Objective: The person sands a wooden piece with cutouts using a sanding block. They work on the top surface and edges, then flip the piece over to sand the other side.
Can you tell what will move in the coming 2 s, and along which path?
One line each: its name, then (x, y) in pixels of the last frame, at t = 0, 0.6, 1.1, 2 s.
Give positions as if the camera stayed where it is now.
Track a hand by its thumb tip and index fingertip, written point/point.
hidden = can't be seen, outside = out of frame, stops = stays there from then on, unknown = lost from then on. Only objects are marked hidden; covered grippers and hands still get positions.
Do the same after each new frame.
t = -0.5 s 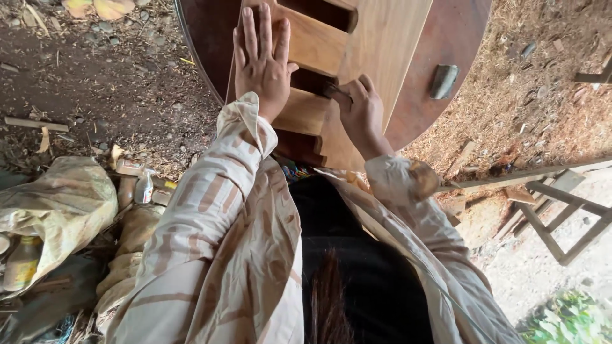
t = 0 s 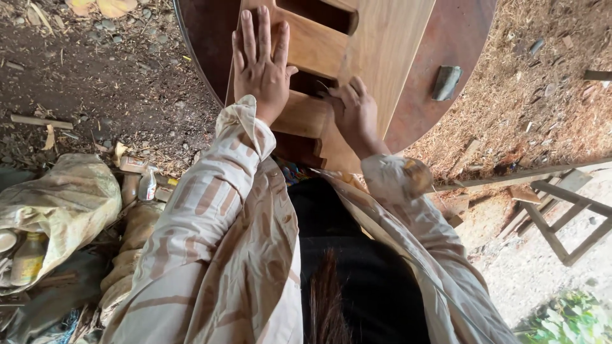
dark folded sandpaper piece: (328, 92) (334, 87) (336, 91) (435, 140)
left hand: (298, 70)/(286, 21) (298, 71)/(287, 19) (296, 72)/(289, 25) (349, 126)/(361, 109)
right hand: (330, 93)/(333, 94) (345, 88)/(336, 86) (337, 92)/(344, 95) (450, 143)/(442, 123)

